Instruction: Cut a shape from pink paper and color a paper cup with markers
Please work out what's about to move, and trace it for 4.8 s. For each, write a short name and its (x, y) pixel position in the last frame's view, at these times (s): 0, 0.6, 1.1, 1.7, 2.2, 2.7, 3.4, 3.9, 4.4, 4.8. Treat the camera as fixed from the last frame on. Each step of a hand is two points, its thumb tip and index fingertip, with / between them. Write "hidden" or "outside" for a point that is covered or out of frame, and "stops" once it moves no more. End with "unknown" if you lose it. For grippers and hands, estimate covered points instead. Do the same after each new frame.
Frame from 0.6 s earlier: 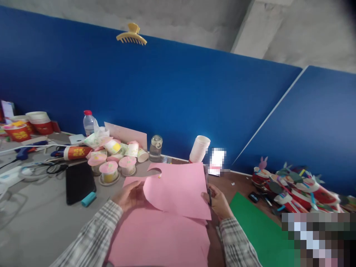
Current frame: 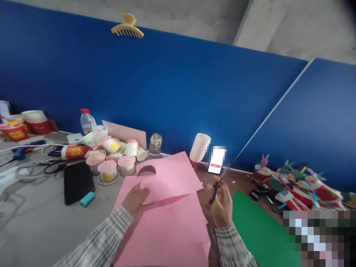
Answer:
pink paper sheet with curved notch: (170, 178) (167, 178) (166, 178) (162, 176) (162, 173) (167, 175) (170, 174) (167, 172) stops
black-handled scissors: (217, 186) (179, 208) (180, 208) (177, 213) (175, 208) (177, 205) stops
left hand: (153, 189)/(152, 179) (155, 194)/(155, 181) (154, 191)/(155, 177) (148, 186)/(149, 174) (149, 186)/(149, 173) (161, 198)/(165, 187) (169, 204)/(168, 210) (169, 202)/(169, 206) stops
right hand: (209, 186)/(211, 176) (183, 217)/(173, 208) (184, 222)/(174, 209) (177, 233)/(172, 220) (169, 221)/(168, 212) (174, 214)/(170, 207) (176, 210)/(170, 215) (174, 211)/(170, 214) (174, 211)/(171, 215) (174, 211)/(170, 212)

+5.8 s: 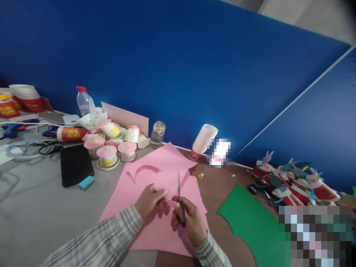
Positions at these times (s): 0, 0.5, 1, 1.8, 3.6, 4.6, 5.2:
black-handled scissors: (179, 196) (179, 196) (179, 196) (177, 197) (174, 200) (170, 197) (169, 197)
right hand: (176, 203)/(172, 200) (175, 204)/(172, 200) (174, 204)/(171, 201) (173, 205)/(170, 202) (167, 209)/(169, 206) (166, 205)/(164, 205) (165, 205)/(163, 205)

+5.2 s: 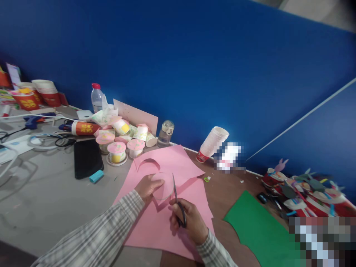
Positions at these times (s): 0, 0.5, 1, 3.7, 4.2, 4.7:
pink paper sheet with curved notch: (175, 164) (175, 164) (174, 165) (177, 171) stops
left hand: (166, 181)/(166, 177) (164, 181)/(164, 179) (163, 181)/(163, 178) (160, 183)/(163, 179) stops

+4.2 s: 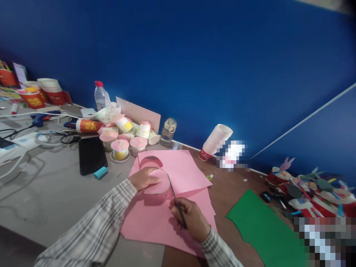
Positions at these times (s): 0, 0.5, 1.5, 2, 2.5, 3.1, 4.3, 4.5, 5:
pink paper sheet with curved notch: (180, 169) (181, 170) (181, 173) stops
left hand: (162, 181)/(166, 175) (162, 183)/(166, 176) (161, 184)/(165, 178) (160, 184)/(164, 178) (160, 187)/(165, 181) (162, 189)/(166, 186) stops
right hand: (170, 209)/(171, 206) (170, 210)/(171, 206) (171, 212)/(171, 207) (170, 213)/(170, 207) (175, 213)/(173, 212) (177, 210)/(172, 207) (174, 214)/(172, 208) stops

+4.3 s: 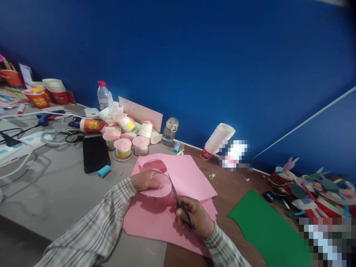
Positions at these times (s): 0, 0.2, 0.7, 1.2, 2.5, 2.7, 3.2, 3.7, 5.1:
pink paper sheet with curved notch: (184, 175) (184, 175) (184, 174) (184, 174) (183, 173) (183, 173) (182, 173) (183, 174) (194, 170)
left hand: (164, 187)/(166, 185) (164, 187)/(166, 184) (164, 189)/(168, 184) (163, 190)/(167, 188) (164, 195)/(168, 192) (164, 194)/(168, 192) (164, 194)/(168, 193) (163, 194)/(166, 193) (172, 179)/(179, 185)

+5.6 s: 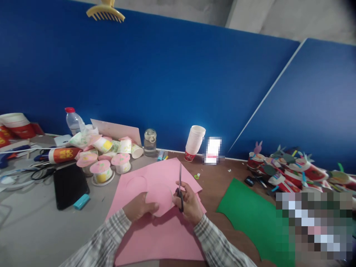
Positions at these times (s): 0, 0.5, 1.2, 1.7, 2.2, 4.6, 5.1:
black-handled scissors: (180, 189) (174, 194) (169, 198) (168, 199) (168, 198) (164, 207) (164, 208)
round pink paper cutout: (160, 202) (157, 200) (154, 197) (153, 197) (154, 197) hidden hidden
right hand: (171, 200)/(176, 184) (168, 206)/(171, 188) (165, 208)/(163, 196) (165, 210)/(162, 202) (165, 209)/(163, 203) (164, 221)/(162, 218) (164, 222)/(163, 222)

